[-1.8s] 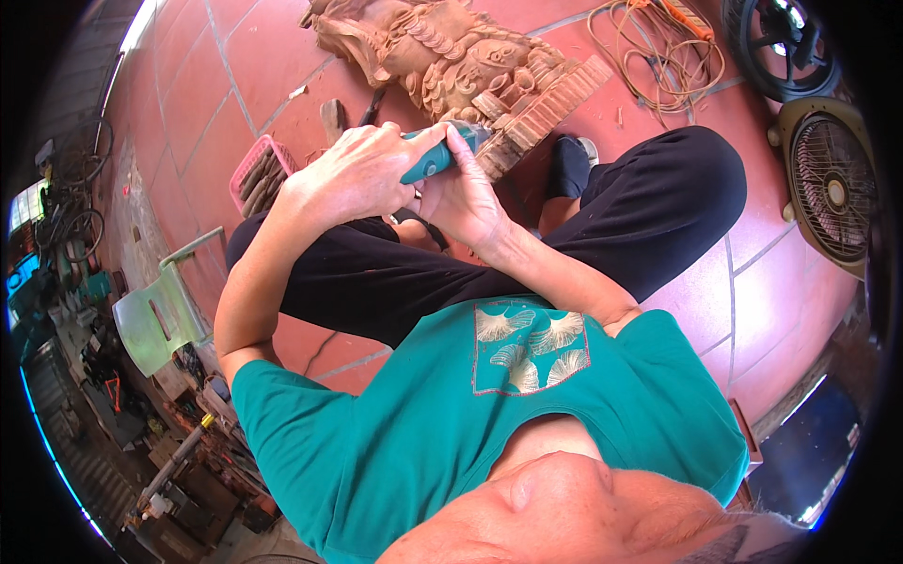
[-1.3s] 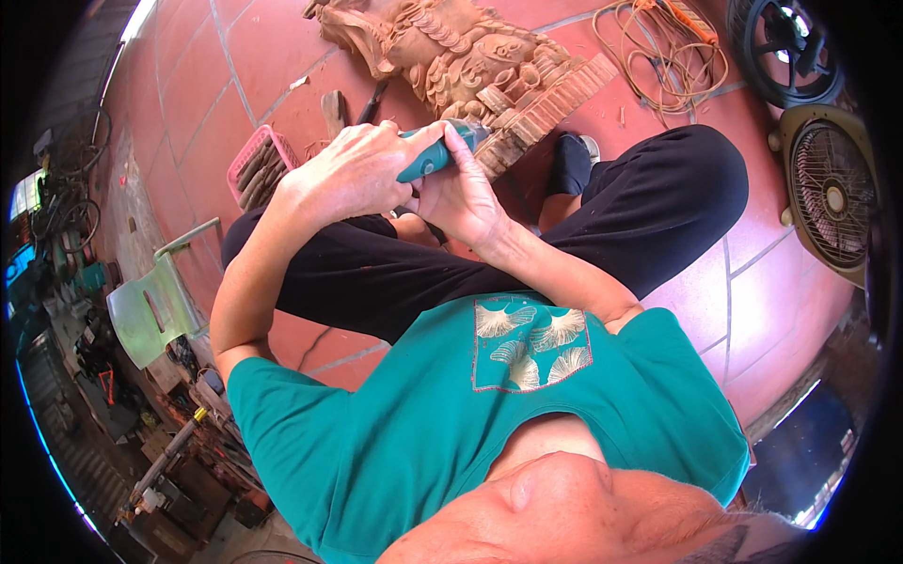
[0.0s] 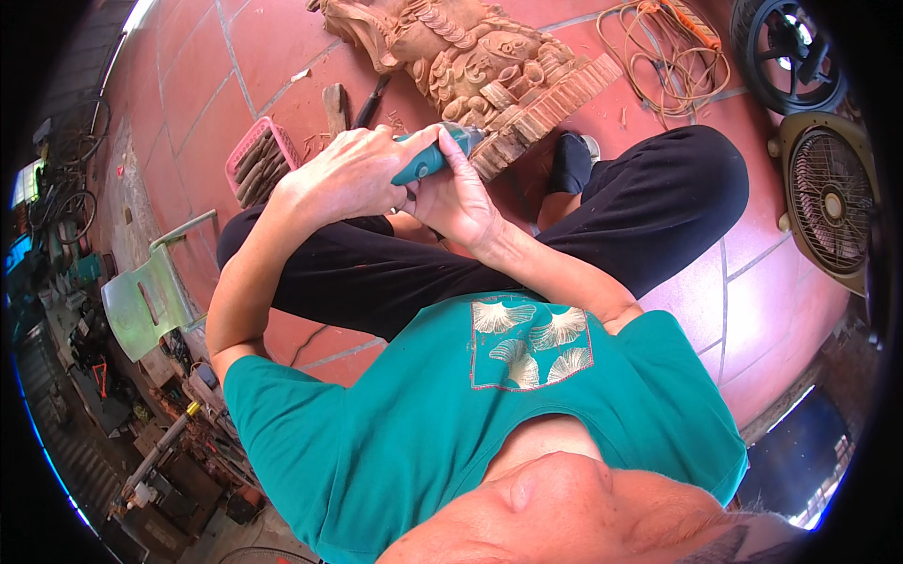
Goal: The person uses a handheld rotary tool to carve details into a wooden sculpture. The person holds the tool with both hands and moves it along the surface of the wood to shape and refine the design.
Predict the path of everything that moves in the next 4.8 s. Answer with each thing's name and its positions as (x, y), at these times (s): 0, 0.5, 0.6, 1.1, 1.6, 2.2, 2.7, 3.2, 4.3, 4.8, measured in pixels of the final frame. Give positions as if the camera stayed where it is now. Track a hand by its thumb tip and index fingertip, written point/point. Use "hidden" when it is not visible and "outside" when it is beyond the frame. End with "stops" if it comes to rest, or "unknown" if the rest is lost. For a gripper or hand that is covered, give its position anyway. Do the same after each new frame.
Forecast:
teal rotary tool: (427, 158) (426, 159) (426, 158) (426, 158) (424, 161) (427, 159) (426, 159) (423, 163) (414, 177) (410, 183)
left hand: (394, 190)/(430, 132) (392, 193)/(430, 133) (392, 193)/(430, 131) (391, 192)/(430, 130) (392, 199)/(429, 132) (396, 198)/(435, 132) (399, 207)/(434, 133) (398, 215)/(429, 136) (396, 222)/(421, 152) (393, 227)/(415, 161)
right hand: (446, 127)/(411, 133) (443, 131)/(405, 135) (444, 131)/(408, 133) (444, 130)/(408, 132) (442, 133)/(401, 137) (446, 130)/(405, 136) (447, 132)/(403, 138) (443, 137)/(401, 143) (430, 151)/(396, 158) (423, 158)/(390, 168)

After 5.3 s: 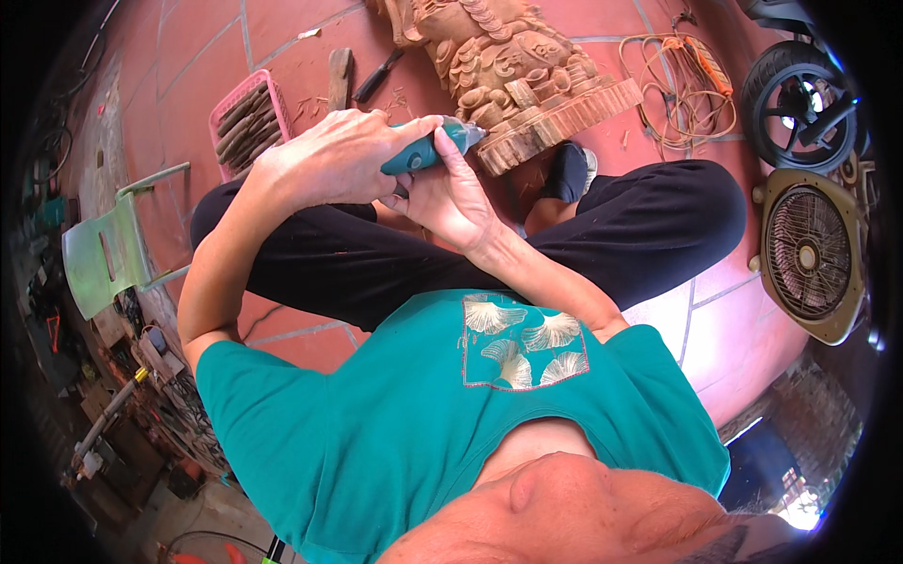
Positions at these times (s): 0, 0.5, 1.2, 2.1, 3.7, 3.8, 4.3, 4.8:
teal rotary tool: (420, 151) (439, 131) (463, 112) (459, 118) (441, 133) (441, 133) (437, 130) (433, 134)
left hand: (397, 195)/(436, 119) (407, 163)/(458, 99) (423, 129)/(484, 82) (421, 140)/(477, 86) (410, 170)/(459, 104) (409, 170)/(458, 104) (402, 164)/(454, 102) (399, 164)/(447, 106)
right hand: (444, 127)/(405, 126) (462, 107)/(422, 105) (487, 89)/(447, 86) (482, 95)/(443, 93) (466, 109)/(422, 108) (466, 108)/(422, 108) (461, 107)/(418, 107) (455, 112)/(415, 111)

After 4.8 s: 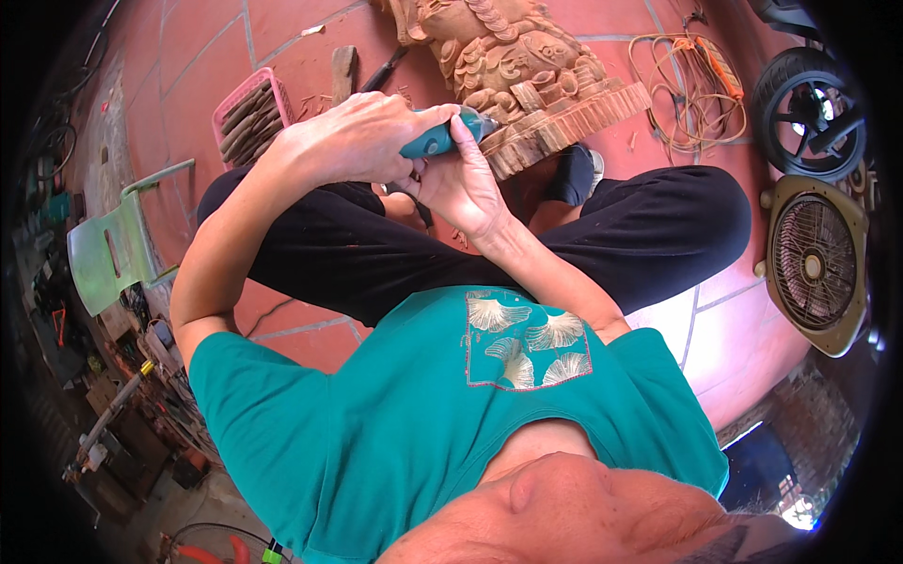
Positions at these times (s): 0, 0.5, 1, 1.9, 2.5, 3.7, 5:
teal rotary tool: (436, 138) (432, 142) (426, 147) (431, 147) (427, 152) (459, 159) (466, 168)
left hand: (402, 170)/(450, 111) (397, 184)/(445, 115) (398, 194)/(442, 118) (403, 187)/(446, 117) (399, 195)/(438, 125) (423, 194)/(471, 126) (436, 204)/(475, 139)
right hand: (459, 116)/(418, 114) (453, 120)/(416, 117) (448, 125)/(411, 124) (451, 124)/(416, 124) (447, 131)/(412, 130) (473, 141)/(451, 134) (486, 146)/(463, 138)

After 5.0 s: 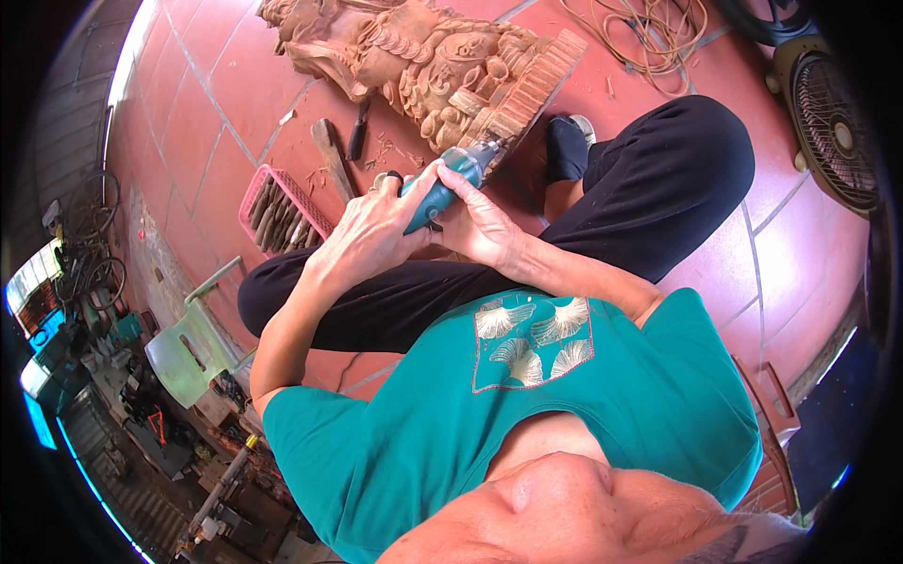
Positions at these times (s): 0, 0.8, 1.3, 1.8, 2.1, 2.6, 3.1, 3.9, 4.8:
teal rotary tool: (436, 195) (434, 194) (432, 195) (431, 195) (431, 194) (423, 194) (407, 199) (444, 218) (454, 210)
left hand: (423, 236)/(430, 166) (418, 234)/(429, 165) (417, 234)/(426, 165) (417, 235)/(424, 164) (418, 235)/(424, 164) (415, 241)/(412, 164) (394, 246)/(392, 179) (453, 265)/(418, 201) (462, 255)/(431, 194)
right hand: (442, 168)/(426, 168) (440, 167)/(424, 168) (438, 169)/(423, 169) (435, 168)/(423, 170) (434, 170)/(423, 170) (421, 182)/(408, 185) (408, 206)/(394, 204) (432, 209)/(421, 211) (443, 196)/(433, 196)

